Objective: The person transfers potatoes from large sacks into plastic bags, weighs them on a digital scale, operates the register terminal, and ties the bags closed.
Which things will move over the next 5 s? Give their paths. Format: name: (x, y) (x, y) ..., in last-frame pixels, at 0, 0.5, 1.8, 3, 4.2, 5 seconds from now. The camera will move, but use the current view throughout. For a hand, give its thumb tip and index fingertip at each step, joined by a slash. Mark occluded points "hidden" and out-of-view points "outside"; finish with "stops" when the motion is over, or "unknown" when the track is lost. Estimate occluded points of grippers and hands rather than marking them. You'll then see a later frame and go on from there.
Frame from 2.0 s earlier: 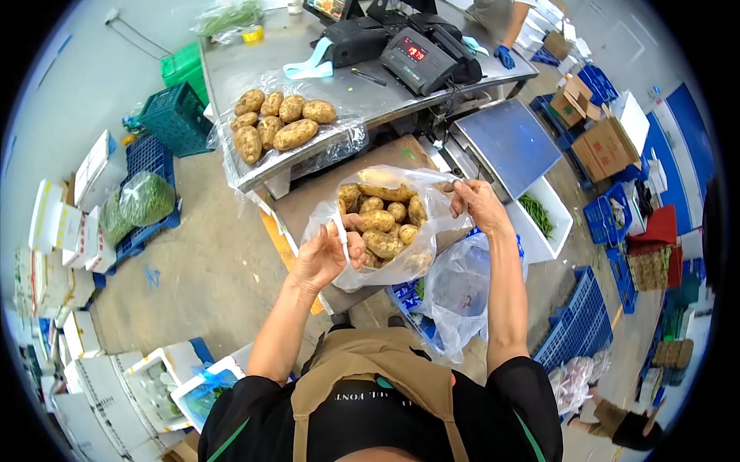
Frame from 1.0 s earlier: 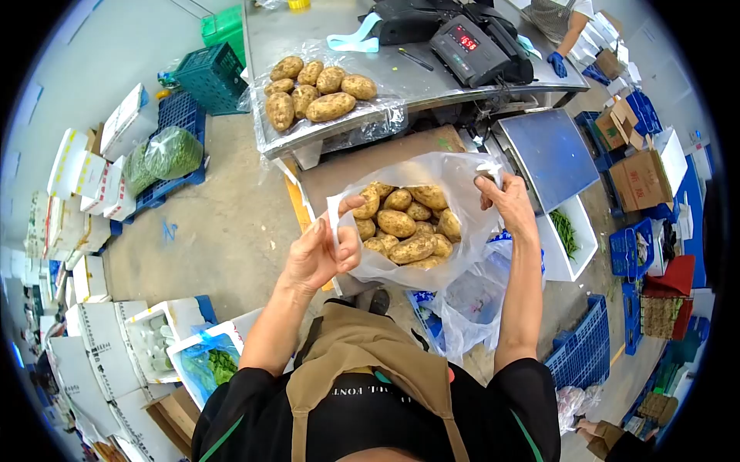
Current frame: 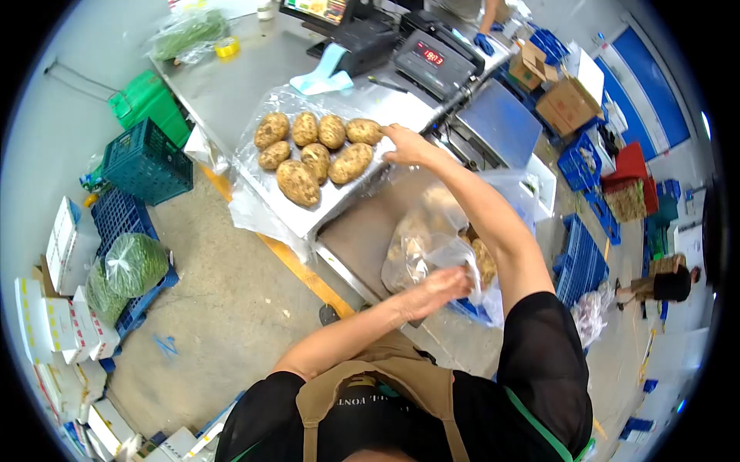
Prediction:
clear plastic bag of potatoes: (439, 245) (438, 233) (461, 233) (452, 224) stops
left hand: (459, 272)/(479, 270) (490, 269)/(499, 253) (455, 277)/(463, 277) (237, 94)/(248, 98) (251, 42)/(254, 43) (254, 38)/(257, 42)
right hand: (385, 157)/(380, 130) (366, 137)/(365, 112) (501, 215)/(504, 214) (305, 71)/(315, 61) outside (277, 43)/(286, 37)

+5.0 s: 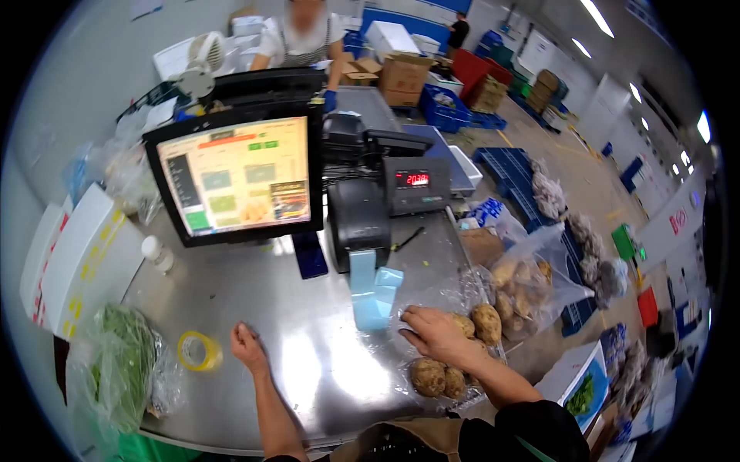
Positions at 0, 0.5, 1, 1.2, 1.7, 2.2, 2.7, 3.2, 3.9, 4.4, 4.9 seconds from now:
clear plastic bag of potatoes: (530, 286) (530, 286) (539, 281) (550, 286) (541, 287) (522, 291) stops
left hand: (242, 325)/(247, 323) (421, 279)/(421, 274) (565, 236)/(556, 227) (578, 247)/(577, 257) (572, 238)/(576, 251) (544, 275)/(539, 274) (548, 248)/(549, 251) (530, 241)/(532, 245) (554, 260)/(553, 258) (532, 249)/(532, 248) (525, 259)/(521, 249)
right hand: (404, 334)/(406, 319) (589, 315)/(598, 316) (584, 285)/(578, 285) (587, 308)/(584, 299) (577, 250)/(565, 263) (557, 297)/(556, 299) (558, 300)/(562, 305) (550, 309)/(550, 303) (565, 267)/(557, 265) (544, 311)/(551, 307) (544, 307)/(543, 305)

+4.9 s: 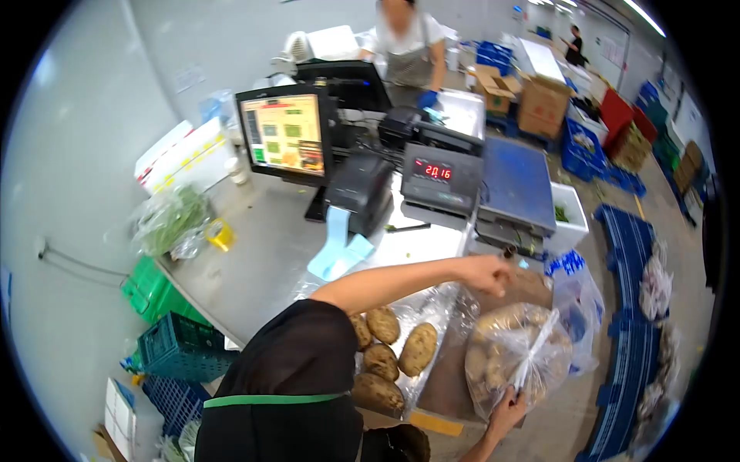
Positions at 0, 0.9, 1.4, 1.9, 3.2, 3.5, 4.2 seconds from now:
left hand: (497, 296)/(505, 284) (288, 237)/(296, 232) (321, 238)/(327, 226) (327, 233)/(331, 225) (329, 226)/(332, 224) (327, 223)/(331, 221) (329, 231)/(336, 228)
right hand: (510, 389)/(516, 388) (288, 249)/(287, 238) (302, 238)/(301, 227) (318, 228)/(317, 217) (325, 223)/(328, 221) (323, 221)/(327, 218) (329, 210)/(335, 210)

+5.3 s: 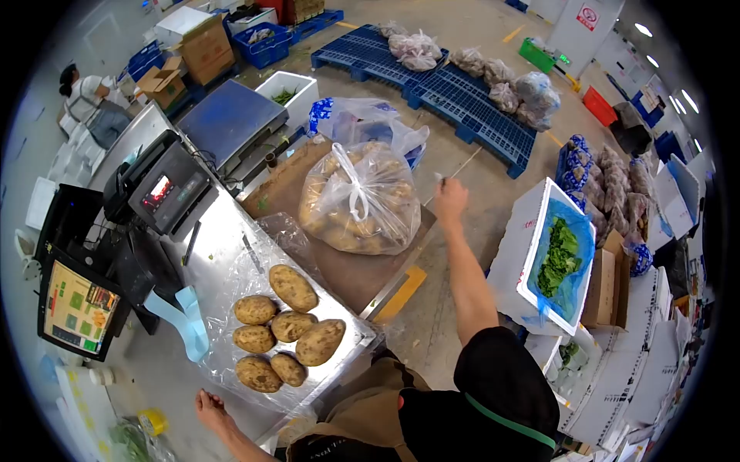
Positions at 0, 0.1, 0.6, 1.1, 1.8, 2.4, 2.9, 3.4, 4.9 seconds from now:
small white printed label: (439, 179) hidden hidden hidden hidden hidden hidden hidden (408, 190)
left hand: (200, 390)/(201, 388) (205, 383)/(206, 380) (226, 372)/(226, 367) (237, 401)/(235, 398) (199, 382)/(203, 383) (171, 364)/(173, 363) (169, 366)/(170, 364) (171, 367)/(173, 365) (349, 191)/(349, 190)
right hand: (437, 185)/(441, 187) (414, 192)/(418, 192) (429, 194)/(432, 183) (399, 204)/(402, 196) (332, 246)/(337, 233) (202, 319)/(196, 311) (194, 327)/(186, 323) (229, 309)/(221, 300) (363, 193)/(359, 183)

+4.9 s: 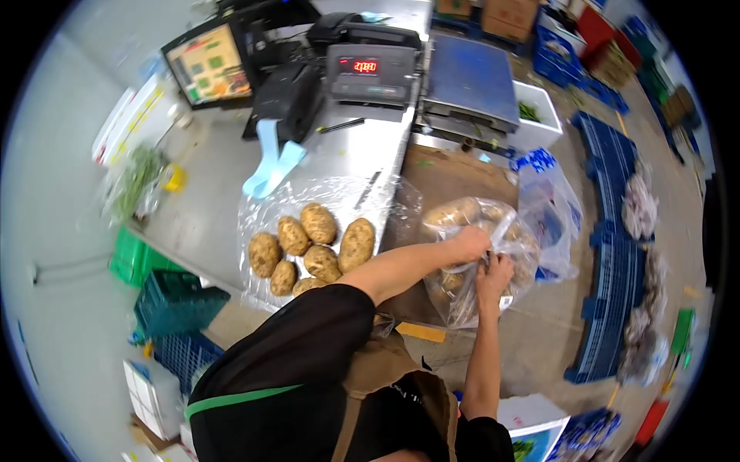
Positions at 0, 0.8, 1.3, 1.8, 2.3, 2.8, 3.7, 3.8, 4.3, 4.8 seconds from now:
clear plastic bag of potatoes: (480, 260) (493, 274) (472, 262) (482, 261) (480, 267) (480, 262) (296, 298) stops
left hand: (478, 247)/(478, 246) (489, 244)/(490, 240) (464, 185)/(467, 182) (493, 233)/(490, 238) (470, 265)/(480, 256) (463, 143)/(466, 145) (219, 305)/(225, 301) (245, 308)/(251, 306) (214, 284)/(210, 288) (201, 267)/(203, 267)
right hand: (482, 263)/(489, 254) (481, 260)/(487, 254) (491, 270)/(488, 261) (499, 275)/(503, 260) (493, 301)/(500, 283) (448, 386)/(461, 382) (257, 368)/(255, 360) (247, 365)/(245, 357) (261, 354)/(260, 348) (251, 345)/(249, 340)

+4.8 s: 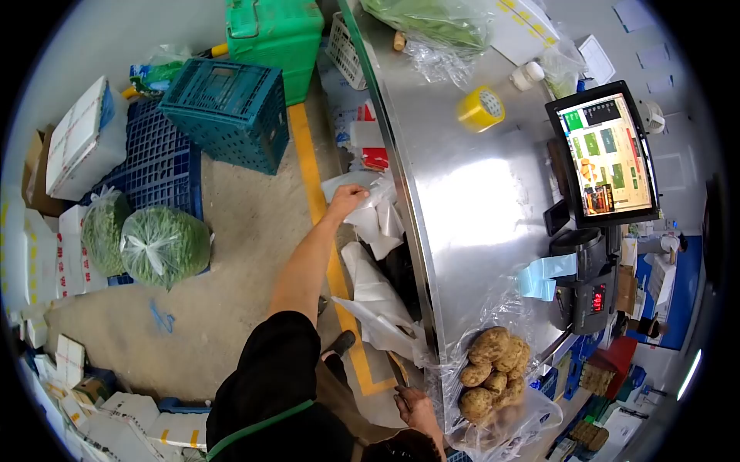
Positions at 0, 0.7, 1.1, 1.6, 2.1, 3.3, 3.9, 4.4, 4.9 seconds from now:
empty translucent plastic bag: (356, 199) (346, 200) (338, 201) (335, 215) (337, 212) (336, 411) (501, 417) (580, 393) (544, 394)
left hand: (367, 193)/(365, 192) (344, 185)/(339, 177) (316, 209)/(315, 198) (333, 252)/(332, 244) (287, 271)/(287, 265) (275, 370)/(278, 364) (532, 372)/(565, 360) (633, 368)/(642, 364) (604, 359)/(619, 355)
right hand: (397, 398)/(399, 390) (389, 390)/(390, 380) (372, 327)/(375, 316) (365, 204)/(367, 205) (365, 199)/(369, 201) (306, 413)/(313, 393) (568, 401)/(578, 403) (543, 418)/(562, 390) (565, 400)/(555, 376)

